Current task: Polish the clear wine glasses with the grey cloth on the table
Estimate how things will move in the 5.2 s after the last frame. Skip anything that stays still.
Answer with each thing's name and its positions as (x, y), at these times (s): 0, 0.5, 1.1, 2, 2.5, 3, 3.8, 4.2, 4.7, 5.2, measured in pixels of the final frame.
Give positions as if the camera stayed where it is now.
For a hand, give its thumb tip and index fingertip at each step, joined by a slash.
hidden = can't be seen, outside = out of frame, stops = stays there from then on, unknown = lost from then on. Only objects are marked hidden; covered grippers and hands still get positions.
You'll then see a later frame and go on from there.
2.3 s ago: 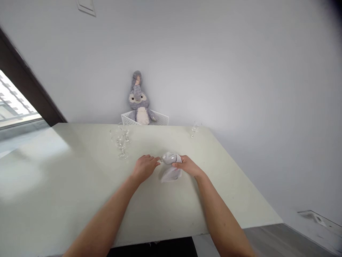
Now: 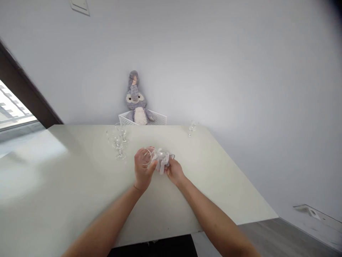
grey cloth: (163, 161) (163, 168) (162, 166) (154, 175) (172, 157) (186, 154) (166, 173) (159, 170) (158, 170) (165, 165)
clear wine glass: (151, 158) (163, 168) (199, 135) (195, 135) stops
clear wine glass: (118, 147) (118, 147) (118, 147) (118, 147) (117, 144) (146, 152) (152, 156) (155, 160) (155, 161) (161, 157)
left hand: (156, 161)/(145, 150) (166, 173)/(157, 159) (167, 174)/(170, 164) (129, 154)/(129, 154) (106, 150)/(115, 147) (148, 153)/(144, 147) (157, 160)/(152, 151) (159, 163)/(159, 155) (156, 158)/(160, 155) unknown
right hand: (166, 156)/(161, 160) (162, 163)/(162, 156) (195, 141)/(194, 143) (164, 174)/(157, 170) (175, 152)/(176, 151) (182, 154)/(186, 149) (161, 164)/(159, 160) (159, 168)/(157, 167) (159, 167)/(156, 165) (164, 161)/(161, 160)

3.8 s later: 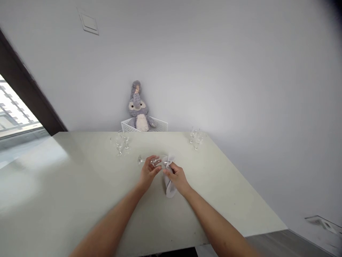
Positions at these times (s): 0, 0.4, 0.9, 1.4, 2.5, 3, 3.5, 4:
grey cloth: (169, 180) (162, 176) (161, 177) (168, 172) (169, 171) (181, 156) (177, 170) (177, 164)
clear wine glass: (156, 162) (158, 167) (159, 167) (165, 164) (167, 163) (158, 160) (172, 166) (177, 160)
left hand: (159, 166)/(155, 157) (162, 170)/(162, 161) (159, 165)/(163, 161) unknown
right hand: (164, 170)/(162, 167) (162, 175)/(160, 174) (162, 174)/(159, 172) (167, 167)/(163, 167) (170, 168)/(168, 167) (181, 159)/(178, 156) (182, 156)/(174, 158) (170, 162)/(172, 160)

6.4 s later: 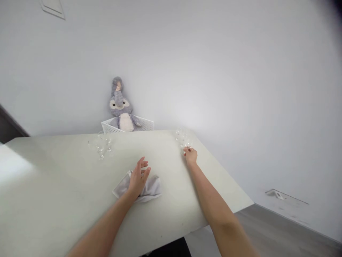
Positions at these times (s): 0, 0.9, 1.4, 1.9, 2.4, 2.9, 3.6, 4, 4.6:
grey cloth: (144, 188) (144, 188) (129, 185) (168, 165) (152, 183) (150, 178) (152, 176) (149, 175) (146, 173)
clear wine glass: (98, 148) (98, 148) (97, 150) (136, 155) (139, 160) (143, 164) (146, 163) (145, 163) (143, 163)
left hand: (148, 168)/(145, 158) (104, 161)/(100, 160) (89, 152)/(100, 149) (132, 155)/(132, 153) (141, 162)/(138, 156) (144, 165)/(147, 159) (147, 170)/(147, 158) (144, 167)/(147, 161) (143, 163)/(147, 160)
right hand: (185, 148)/(185, 149) (164, 163)/(166, 167) (135, 194)/(131, 194) (170, 153)/(170, 155) (150, 174)/(145, 161) (150, 168)/(147, 166) (154, 162)/(152, 163) (154, 164)/(153, 164) (148, 174)/(146, 168)

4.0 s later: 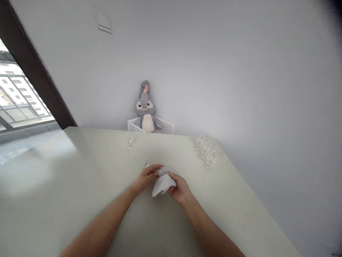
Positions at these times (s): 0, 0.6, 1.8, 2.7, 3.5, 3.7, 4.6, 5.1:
grey cloth: (163, 183) (160, 181) (176, 165) (174, 182) (165, 175) (160, 208) (147, 187) (154, 187)
clear wine glass: (160, 170) (158, 170) (165, 167) (172, 176) (155, 170) (155, 181) (134, 162) (181, 164)
left hand: (159, 174)/(163, 167) (158, 169)/(163, 166) (155, 171)/(155, 166) (164, 179)/(165, 168) (160, 173)/(156, 162) (151, 177)/(159, 168) (133, 158)/(129, 157) (168, 187)/(163, 167)
right hand: (169, 172)/(168, 172) (162, 182)/(161, 176) (179, 169)/(178, 170) (180, 164)/(174, 167) (163, 179)/(164, 172) (161, 195)/(158, 197) (151, 193)/(151, 184) (178, 169)/(176, 168)

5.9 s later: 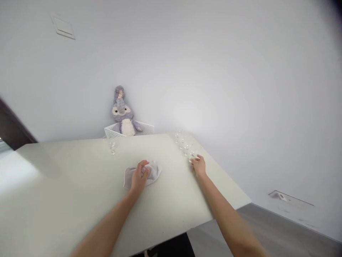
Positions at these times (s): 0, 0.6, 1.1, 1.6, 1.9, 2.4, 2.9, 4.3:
grey cloth: (144, 174) (141, 171) (142, 171) (163, 160) (150, 179) (144, 180) (145, 182) (154, 175)
clear wine glass: (112, 146) (112, 146) (110, 144) (136, 156) (140, 164) (143, 170) (143, 168) (154, 164)
left hand: (149, 168)/(146, 162) (107, 157)/(103, 156) (101, 147)/(110, 144) (132, 155)/(132, 154) (141, 161)/(138, 159) (145, 164)/(147, 163) (143, 164)/(146, 162) (147, 169)/(145, 162)
right hand: (194, 158)/(195, 155) (140, 179)/(136, 176) (141, 177)/(137, 176) (167, 154)/(167, 153) (153, 162)/(150, 158) (148, 173)/(145, 169) (146, 177)/(146, 174) (155, 166)/(152, 165)

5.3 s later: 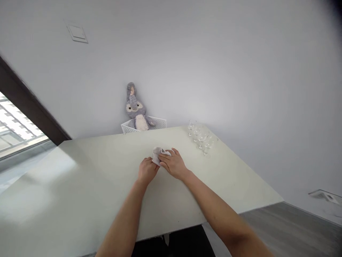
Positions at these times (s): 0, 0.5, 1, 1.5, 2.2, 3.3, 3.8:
grey cloth: (162, 155) (173, 165) (162, 166) (164, 159) (165, 171) (166, 165) (167, 170)
clear wine glass: (158, 153) (168, 154) (168, 151) (158, 156) (153, 156) (149, 157) (151, 156)
left hand: (160, 164)/(158, 166) (161, 162)/(159, 153) (165, 163)/(161, 155) (167, 162)/(153, 150) (157, 156)/(149, 149) (153, 156)/(144, 152) (161, 159)/(161, 157)
right hand: (161, 163)/(158, 158) (176, 147)/(169, 150) (164, 157)/(163, 155) (167, 161)/(166, 159) (163, 165)/(163, 162) (164, 160)/(165, 160) (163, 161)/(165, 161)

